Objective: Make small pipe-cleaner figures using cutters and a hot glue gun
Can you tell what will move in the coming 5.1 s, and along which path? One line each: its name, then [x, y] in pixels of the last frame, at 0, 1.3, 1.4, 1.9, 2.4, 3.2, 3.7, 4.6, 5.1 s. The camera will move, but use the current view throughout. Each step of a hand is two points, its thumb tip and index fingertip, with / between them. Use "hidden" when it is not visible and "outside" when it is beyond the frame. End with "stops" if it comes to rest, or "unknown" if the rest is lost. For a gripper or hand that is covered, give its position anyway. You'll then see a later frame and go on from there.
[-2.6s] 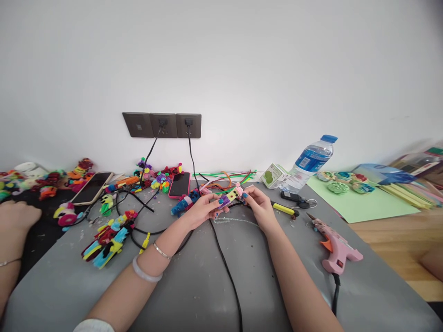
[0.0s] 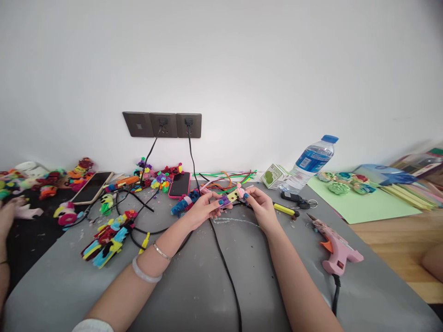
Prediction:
purple, yellow and pink pipe-cleaner figure: [232, 197] [224, 193] [225, 193] [218, 190] [235, 211] [239, 220] stops
left hand: [226, 200]/[221, 201] [223, 197]/[222, 197] [224, 198]/[222, 197] [220, 197]/[218, 191] [231, 220]/[231, 210] [252, 237]/[257, 244] [236, 215]/[216, 222] [210, 182]/[201, 201] [206, 180]/[225, 186]
right hand: [244, 193]/[244, 196] [252, 190]/[249, 188] [255, 188]/[249, 189] [266, 193]/[266, 213] [317, 229]/[306, 263] [222, 252]/[243, 270] [229, 247]/[230, 269] [277, 245]/[271, 255] [285, 242]/[275, 249]

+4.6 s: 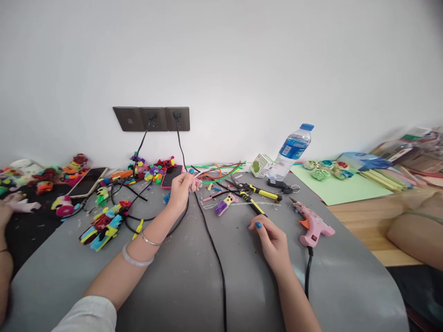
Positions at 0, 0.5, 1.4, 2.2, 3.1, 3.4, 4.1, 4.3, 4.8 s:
green pipe cleaner: [224, 177] [224, 177] [224, 177] [222, 178] [266, 196] [249, 174] [227, 167] [231, 171] [248, 190]
left hand: [196, 170]/[189, 188] [192, 168]/[211, 174] [190, 176]/[191, 159] [204, 187]/[209, 187] [217, 201]/[225, 212] [216, 200]/[211, 203] [208, 191]/[215, 190] [211, 195]/[219, 195] [211, 193]/[213, 189]
right hand: [256, 222]/[252, 233] [263, 220]/[256, 227] [263, 220]/[254, 225] [259, 220]/[252, 227] [259, 201]/[250, 198] [241, 180]/[237, 186] [225, 165]/[223, 169] [232, 160]/[228, 162] [234, 166]/[230, 173]

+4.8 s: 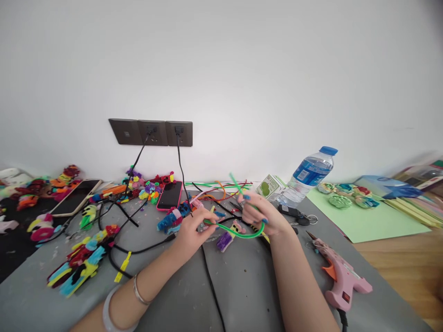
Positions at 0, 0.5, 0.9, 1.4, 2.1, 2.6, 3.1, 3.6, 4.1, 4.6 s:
green pipe cleaner: [262, 229] [244, 239] [241, 240] [228, 206] [229, 201] [232, 211] [226, 206] [222, 203] [219, 200] [237, 218]
yellow and black wire cutters: [266, 236] [266, 236] [266, 236] [266, 236] [266, 236] [266, 236] [259, 227] [272, 216] outside [270, 283]
left hand: [214, 224]/[217, 221] [214, 223]/[216, 215] [217, 227]/[219, 222] [205, 210]/[206, 213] [212, 215]/[209, 222] [216, 226]/[212, 230] [211, 218]/[208, 220] [210, 218]/[207, 218] [207, 217]/[208, 216] [212, 224]/[219, 220]
right hand: [242, 195]/[238, 202] [231, 229]/[228, 239] [229, 228]/[227, 239] [243, 193]/[230, 201] [228, 201]/[225, 207] [254, 181]/[248, 196] [255, 222]/[263, 215] [268, 219]/[279, 210] [429, 221]/[360, 196] [273, 267]/[247, 260]

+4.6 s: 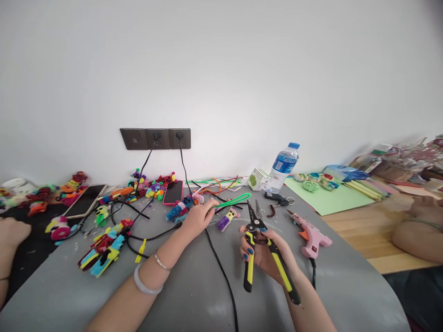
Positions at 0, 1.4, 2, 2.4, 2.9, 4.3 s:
green pipe cleaner: [233, 202] [221, 205] [218, 207] [219, 197] [226, 196] [226, 212]
yellow and black wire cutters: [258, 232] hidden [262, 226] [267, 229] [261, 222] [252, 232]
left hand: [213, 209]/[218, 207] [205, 205]/[209, 202] [209, 212]/[211, 205] [207, 202]/[209, 204] [215, 203]/[213, 206] [226, 211]/[229, 215]

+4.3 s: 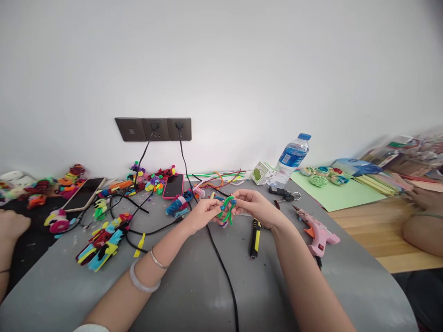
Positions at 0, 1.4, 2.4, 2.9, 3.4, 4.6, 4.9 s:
green pipe cleaner: [228, 207] [230, 210] [216, 195] [216, 197] [217, 198] [229, 208] [229, 208]
yellow and black wire cutters: [257, 227] [257, 227] [267, 223] [323, 200] [387, 221] [246, 238] [246, 238]
left hand: [228, 206]/[231, 210] [231, 220]/[232, 230] [213, 203]/[217, 209] [213, 203]/[218, 210] [214, 204]/[218, 211] [221, 211]/[223, 208] [219, 210]/[223, 207]
right hand: [231, 201]/[232, 202] [234, 204]/[233, 198] [268, 241]/[271, 214] [346, 229]/[315, 200] [366, 228]/[369, 191] [246, 237]/[238, 235] [242, 236]/[237, 230]

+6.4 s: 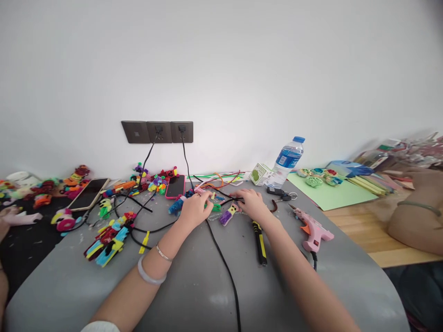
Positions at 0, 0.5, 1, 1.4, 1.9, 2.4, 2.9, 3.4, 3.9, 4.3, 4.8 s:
short black pipe cleaner: [233, 199] [250, 182] [223, 185] [221, 184] [218, 188] [219, 193] [219, 195] [219, 185] [222, 183] [220, 186] [221, 187]
left hand: [207, 201]/[211, 196] [205, 194]/[208, 192] [211, 197]/[215, 192] [215, 199]/[219, 201] [218, 195]/[216, 195] [217, 193]/[212, 197] [216, 192]/[213, 194] [212, 189]/[208, 192] [217, 194]/[211, 197] [219, 196]/[213, 199] [224, 201]/[218, 204]
right hand: [241, 201]/[230, 196] [251, 184]/[245, 183] [221, 184]/[221, 187] [220, 185]/[219, 189] [220, 189]/[220, 192] [217, 193]/[221, 198] [216, 198]/[221, 200] [219, 192]/[218, 185] [224, 185]/[220, 178] [224, 185]/[218, 182] [224, 185]/[216, 183]

